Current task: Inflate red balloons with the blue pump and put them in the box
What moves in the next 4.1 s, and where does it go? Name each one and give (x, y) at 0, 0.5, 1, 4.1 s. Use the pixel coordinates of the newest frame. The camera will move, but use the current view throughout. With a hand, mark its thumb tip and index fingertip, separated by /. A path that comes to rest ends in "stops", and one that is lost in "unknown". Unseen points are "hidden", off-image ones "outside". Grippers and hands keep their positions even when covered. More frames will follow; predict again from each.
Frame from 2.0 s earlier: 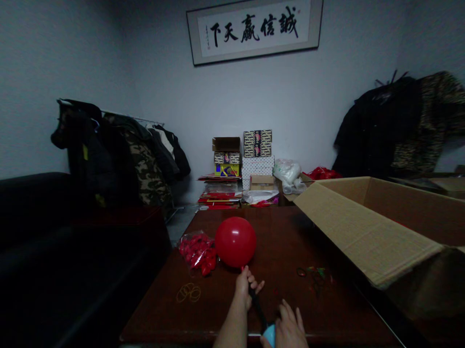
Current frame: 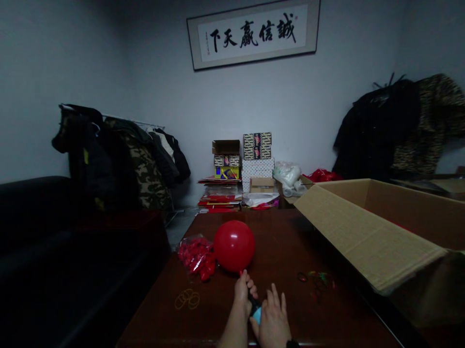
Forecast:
blue hand pump: (257, 314) (267, 337) (269, 335) (259, 325)

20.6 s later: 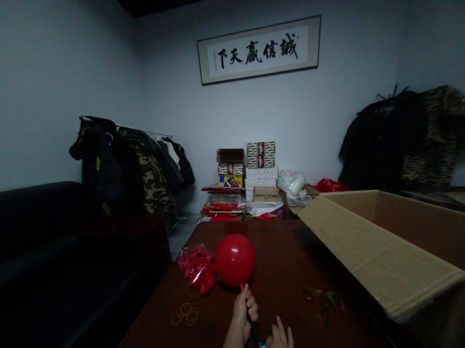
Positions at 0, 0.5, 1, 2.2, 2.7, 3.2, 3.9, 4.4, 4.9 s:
inflated red balloon: (235, 260) (237, 261) (245, 259) (234, 237) (244, 239) (229, 227) (225, 215) (229, 225) (220, 222)
blue hand pump: (259, 342) (260, 330) (268, 326) (283, 342) (264, 303) (278, 327) (264, 291) (255, 291) (273, 330)
left hand: (247, 281)/(247, 298) (253, 280)/(253, 296) (259, 273)/(260, 290) (249, 247)/(247, 260) (255, 247)/(254, 263) (243, 236)/(242, 250) (246, 227)/(244, 241) (246, 234)/(244, 247) (238, 227)/(235, 240)

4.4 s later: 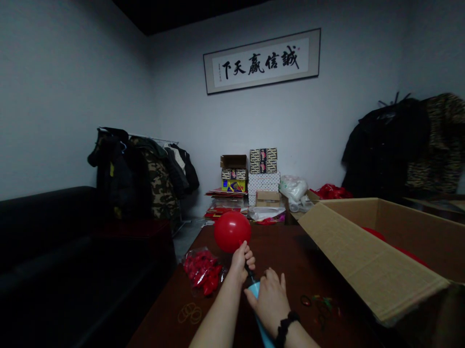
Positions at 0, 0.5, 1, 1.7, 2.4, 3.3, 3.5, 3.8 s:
inflated red balloon: (232, 231) (224, 227) (236, 217) (234, 220) (232, 229) (232, 225) (229, 224) (235, 235)
blue hand pump: (255, 292) (270, 328) (264, 291) (267, 298) (269, 308) (270, 324) (274, 331) (272, 331)
left hand: (248, 239)/(246, 251) (240, 233)/(237, 245) (250, 232)/(248, 244) (248, 232)/(247, 243) (248, 234)/(246, 245) stops
right hand: (251, 288)/(261, 282) (266, 335)/(273, 316) (257, 285)/(267, 278) (261, 298)/(273, 285) (262, 308)/(271, 299) (265, 324)/(274, 312) unknown

